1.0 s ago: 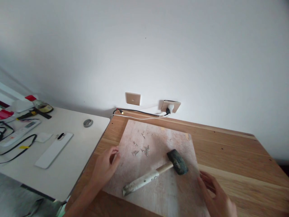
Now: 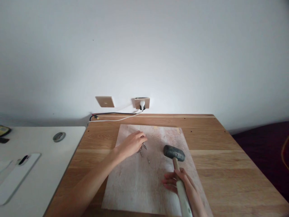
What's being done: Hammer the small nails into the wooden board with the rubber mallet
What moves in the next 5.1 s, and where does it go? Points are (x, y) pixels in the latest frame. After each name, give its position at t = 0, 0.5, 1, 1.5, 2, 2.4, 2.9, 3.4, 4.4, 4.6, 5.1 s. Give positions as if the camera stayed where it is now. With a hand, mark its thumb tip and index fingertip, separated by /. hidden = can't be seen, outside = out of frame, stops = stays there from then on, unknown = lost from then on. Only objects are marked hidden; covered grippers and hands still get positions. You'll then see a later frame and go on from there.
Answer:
rubber mallet: (177, 171) (188, 165) (192, 172) (192, 173) (190, 164) (184, 157) (189, 159) (192, 163) (175, 154) (174, 154) (179, 159)
small metal nail: (145, 142) (152, 138) (171, 136) stops
small metal nail: hidden hidden hidden hidden hidden hidden (159, 153) (165, 134) (162, 133) (163, 133) (164, 135)
small metal nail: hidden hidden hidden hidden hidden hidden hidden hidden hidden (148, 144) (153, 137)
left hand: (141, 142)/(147, 143) (148, 138)/(151, 140) (169, 137)/(173, 139) (170, 138)/(173, 141) (170, 138)/(175, 134) (169, 138)/(174, 132) (153, 155)/(155, 156) (163, 136)/(166, 136) (157, 136)/(161, 132) (147, 145)/(149, 145) (150, 140)/(152, 142)
right hand: (174, 169)/(172, 175) (185, 167)/(186, 158) (193, 173)/(191, 166) (193, 174)/(192, 165) (190, 165)/(188, 155) (183, 157)/(182, 147) (187, 161)/(187, 152) (190, 164)/(191, 156) (174, 155)/(174, 146) (173, 155)/(173, 146) (177, 160)/(177, 150)

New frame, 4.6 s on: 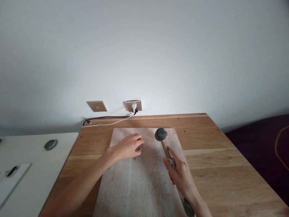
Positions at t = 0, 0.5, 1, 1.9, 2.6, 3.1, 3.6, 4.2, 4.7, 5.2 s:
rubber mallet: (168, 156) (173, 161) (177, 163) (163, 155) (165, 158) (169, 158) (166, 158) (163, 156) (158, 154) (158, 155)
small metal nail: (140, 147) (146, 140) (153, 135) (149, 134) (150, 136) stops
small metal nail: hidden hidden hidden hidden (138, 149) (146, 135) stops
left hand: (140, 148)/(142, 148) (143, 143)/(145, 144) (151, 138)/(154, 141) (144, 136)/(149, 134) (139, 147)/(141, 149) (145, 138)/(147, 138) (143, 137)/(146, 138) (145, 138)/(147, 139) (138, 136)/(141, 132) (130, 144)/(132, 146)
right hand: (165, 157)/(166, 147) (169, 162)/(170, 152) (172, 165)/(173, 154) (159, 157)/(161, 147) (161, 159)/(163, 150) (164, 160)/(167, 150) (161, 158)/(164, 149) (159, 157)/(162, 148) (154, 157)/(155, 146) (153, 158)/(156, 147)

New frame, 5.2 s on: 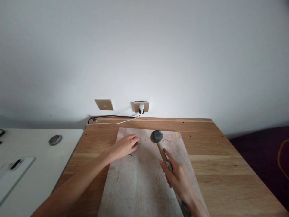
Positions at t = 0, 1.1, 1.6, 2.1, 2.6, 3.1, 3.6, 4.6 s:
rubber mallet: (164, 158) (175, 162) (167, 159) (159, 157) (157, 157) (162, 158) stops
small metal nail: (137, 143) (147, 137) (147, 137) (145, 136) (145, 137) stops
small metal nail: hidden hidden hidden hidden (129, 152) (133, 141) (140, 137) (140, 138)
left hand: (136, 145)/(138, 147) (145, 138)/(148, 138) (145, 139)/(147, 139) (144, 140)/(149, 134) (128, 149)/(131, 147) (133, 144)/(134, 145) (139, 138)/(141, 139) (139, 139)/(142, 141)
right hand: (161, 160)/(162, 150) (170, 164)/(172, 153) (164, 161)/(164, 151) (155, 158)/(156, 148) (153, 158)/(154, 148) (158, 161)/(160, 150) (161, 161)/(163, 151) (160, 162)/(161, 152)

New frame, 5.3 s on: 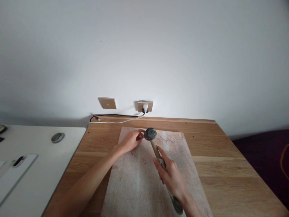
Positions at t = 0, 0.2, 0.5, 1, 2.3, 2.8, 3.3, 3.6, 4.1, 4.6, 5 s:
rubber mallet: (158, 156) (157, 156) (156, 156) (155, 157) (159, 159) (151, 155) (157, 154) (160, 154) (154, 155) (145, 153) (155, 158)
small metal nail: (133, 154) (133, 154) (133, 154) (133, 156) (139, 136) stops
small metal nail: (144, 161) (144, 161) (144, 161) (144, 161) (144, 161) (144, 161) (145, 162) (137, 139) (134, 137) (132, 136) (135, 136)
left hand: (141, 139)/(147, 133) (141, 139)/(146, 132) (140, 140)/(145, 132) (132, 158)/(132, 157) (138, 138)/(142, 135) (135, 139)/(141, 134) (144, 166)/(145, 168) (136, 141)/(139, 141) (132, 138)/(135, 138) (129, 139)/(134, 130) (132, 139)/(134, 131)
right hand: (154, 158)/(155, 147) (152, 158)/(153, 147) (152, 157)/(152, 147) (151, 159)/(152, 148) (156, 161)/(156, 150) (147, 156)/(148, 146) (152, 155)/(155, 145) (155, 155)/(157, 146) (149, 156)/(151, 147) (141, 156)/(141, 146) (152, 159)/(148, 158)

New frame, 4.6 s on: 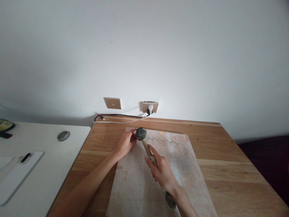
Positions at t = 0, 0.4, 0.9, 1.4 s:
rubber mallet: (150, 154) (161, 160) (178, 177) (183, 178)
left hand: (134, 139)/(138, 131) (136, 139)/(138, 132) (131, 145)/(132, 139) (138, 183)/(140, 170)
right hand: (146, 157)/(146, 147) (158, 160)/(153, 159) (178, 182)/(174, 190) (204, 205)/(199, 190)

